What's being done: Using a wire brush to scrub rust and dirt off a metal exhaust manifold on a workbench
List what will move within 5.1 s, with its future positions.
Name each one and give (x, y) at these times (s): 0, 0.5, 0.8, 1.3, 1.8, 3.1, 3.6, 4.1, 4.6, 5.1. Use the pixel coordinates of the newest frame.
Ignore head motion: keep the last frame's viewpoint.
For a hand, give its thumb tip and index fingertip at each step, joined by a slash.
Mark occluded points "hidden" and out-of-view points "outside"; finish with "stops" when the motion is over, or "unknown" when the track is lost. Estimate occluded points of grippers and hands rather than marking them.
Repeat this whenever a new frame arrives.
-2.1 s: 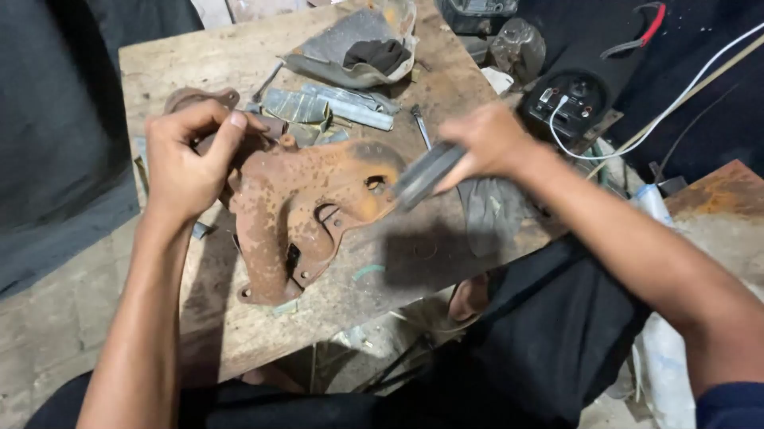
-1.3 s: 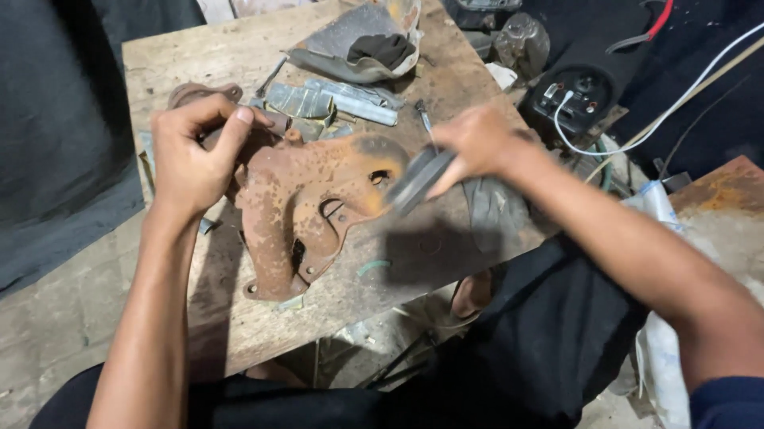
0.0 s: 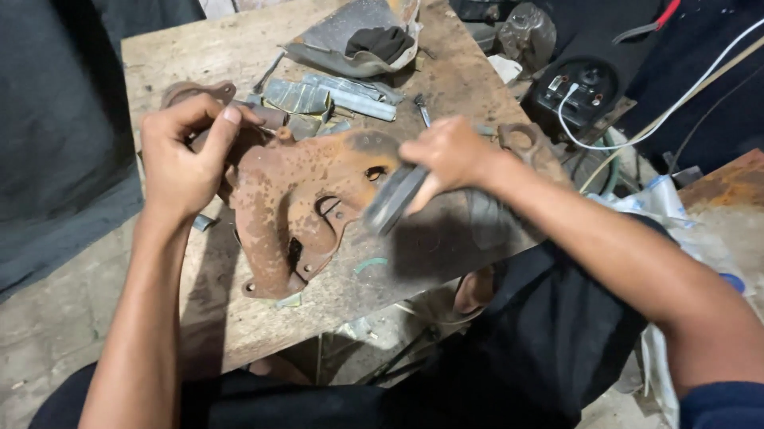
dark-handled wire brush: (401, 191) (425, 163) (413, 179) (427, 159) (442, 145) (404, 173) (409, 181) (443, 151) (407, 184) (410, 176)
left hand: (237, 106)/(240, 140) (236, 104)/(244, 131) (241, 104)/(259, 118) (233, 104)/(239, 139) (238, 103)/(243, 138) (236, 103)/(243, 138) (232, 105)/(232, 144) (235, 107)/(239, 140) stops
right hand: (408, 215)/(415, 167) (431, 183)/(442, 141) (412, 205)/(435, 154) (431, 178)/(445, 139) (445, 165)/(464, 122) (410, 193)/(426, 148) (417, 206)/(423, 157) (446, 173)/(467, 133) (407, 208)/(420, 164) (413, 197)/(421, 153)

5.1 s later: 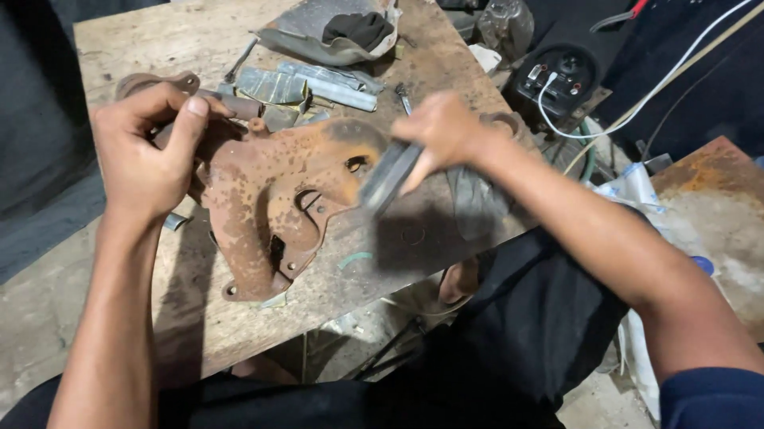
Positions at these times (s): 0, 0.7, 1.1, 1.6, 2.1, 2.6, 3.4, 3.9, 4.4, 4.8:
dark-handled wire brush: (395, 168) (381, 180) (391, 168) (402, 160) (447, 103) (556, 16) (496, 54) (417, 113) (427, 160) (437, 148)
left hand: (205, 91)/(213, 126) (206, 93)/(220, 121) (205, 97)/(218, 124) (204, 93)/(211, 126) (201, 96)/(205, 142) (184, 97)/(218, 105) (164, 92)/(207, 107) (163, 95)/(206, 109) (158, 96)/(205, 109) (157, 98)/(203, 111)
right hand: (399, 189)/(405, 144) (390, 212)/(405, 152) (398, 193)/(410, 144) (407, 184)/(414, 141) (438, 125)/(463, 102) outside/(568, 6) (504, 32)/(474, 53) (442, 137)/(422, 84) (455, 170)/(437, 134) (460, 154)/(467, 121)

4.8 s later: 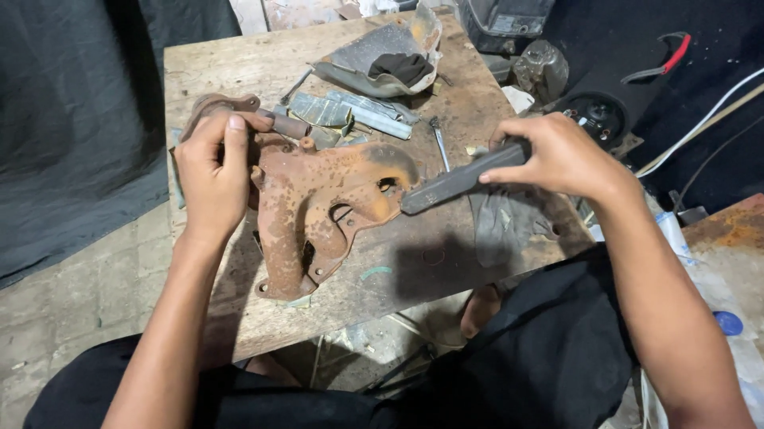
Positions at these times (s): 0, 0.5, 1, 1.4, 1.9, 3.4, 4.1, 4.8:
dark-handled wire brush: (463, 178) (456, 173) (460, 160) (461, 176) (433, 183) (448, 168) (428, 138) (407, 156)
right hand: (484, 185)/(493, 155) (478, 177)/(489, 149) (487, 172)/(483, 148) (488, 188)/(477, 171) (452, 188)/(464, 174) (457, 161)/(472, 104) (420, 85)/(421, 103) (396, 108)/(390, 129)

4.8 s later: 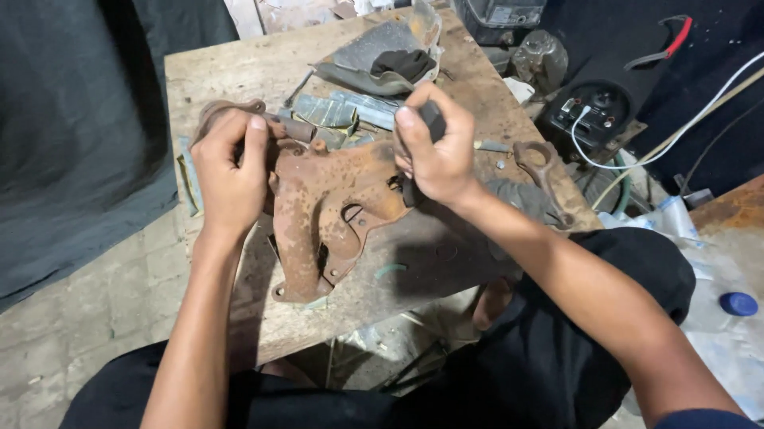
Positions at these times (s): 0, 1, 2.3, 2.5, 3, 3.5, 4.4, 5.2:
dark-handled wire brush: (417, 155) (420, 148) (416, 156) (418, 149) (429, 145) (411, 159) (431, 146) (429, 148)
left hand: (252, 118)/(276, 137) (254, 112)/(273, 141) (255, 113)/(276, 134) (254, 112)/(275, 135) (251, 117)/(270, 138) (255, 113)/(253, 152) (256, 118)/(272, 147) (253, 117)/(278, 138)
right hand: (405, 108)/(398, 129) (404, 105)/(405, 116) (400, 121)/(395, 136) (404, 113)/(396, 124) (438, 85)/(427, 97) (391, 139)/(396, 147) (428, 97)/(426, 108) (429, 101)/(419, 113)

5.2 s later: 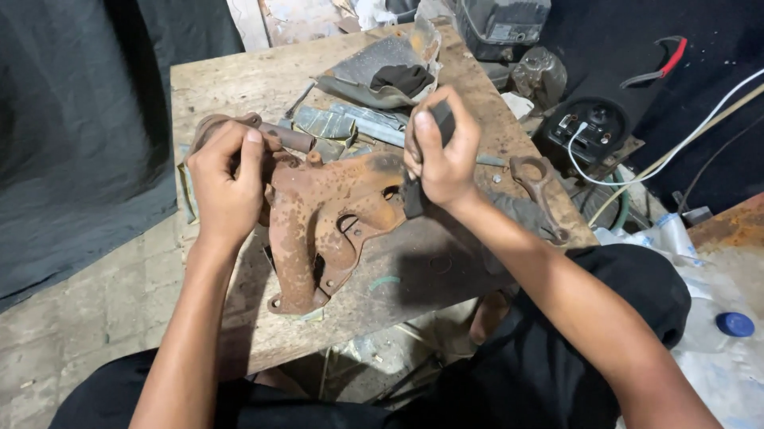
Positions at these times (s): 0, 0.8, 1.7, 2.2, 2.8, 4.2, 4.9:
dark-handled wire brush: (424, 160) (416, 165) (423, 161) (530, 91) (515, 165) (447, 187) (439, 173)
left hand: (252, 128)/(276, 149) (251, 123)/(260, 158) (253, 126)/(272, 144) (252, 129)/(272, 153) (251, 127)/(276, 145) (249, 130)/(272, 147) (252, 129)/(269, 151)
right hand: (424, 114)/(415, 125) (414, 124)/(414, 129) (444, 101)/(430, 103) (630, 14)/(600, 25) (515, 124)/(517, 115) (464, 197)/(475, 172) (461, 175)/(468, 150)

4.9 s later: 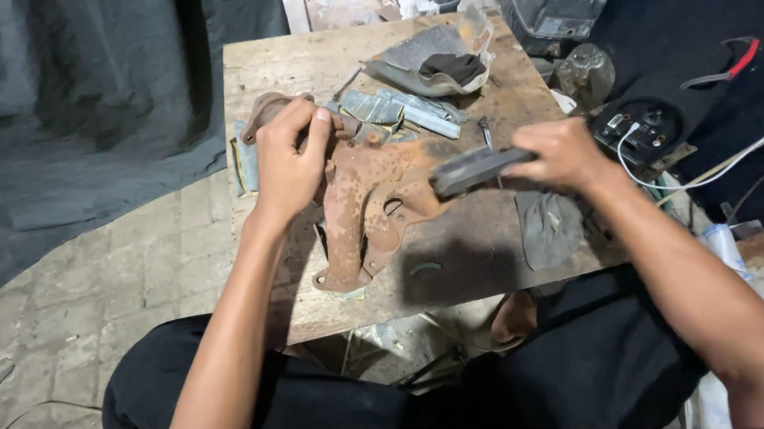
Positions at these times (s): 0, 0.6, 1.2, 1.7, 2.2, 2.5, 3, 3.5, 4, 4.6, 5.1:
dark-handled wire brush: (482, 168) (465, 181) (450, 184) (452, 186) (470, 182) (458, 187) (459, 185) (459, 183) (456, 183) (483, 171) (492, 194)
left hand: (319, 110)/(331, 133) (323, 107)/(324, 137) (326, 108)/(323, 135) (330, 113)/(323, 137) (339, 114)/(327, 136) (333, 119)/(324, 139) (332, 114)/(321, 136) (331, 115)/(326, 135) (328, 112)/(323, 137) (335, 118)/(326, 135) (306, 138)/(333, 147)
right hand: (505, 171)/(514, 146) (479, 189)/(504, 173) (461, 200)/(479, 181) (467, 194)/(481, 179) (483, 192)/(495, 185) (469, 200)/(489, 179) (470, 194)/(492, 175) (470, 189)/(498, 178) (469, 188)/(493, 172) (498, 177)/(521, 150) (511, 210)/(527, 185)

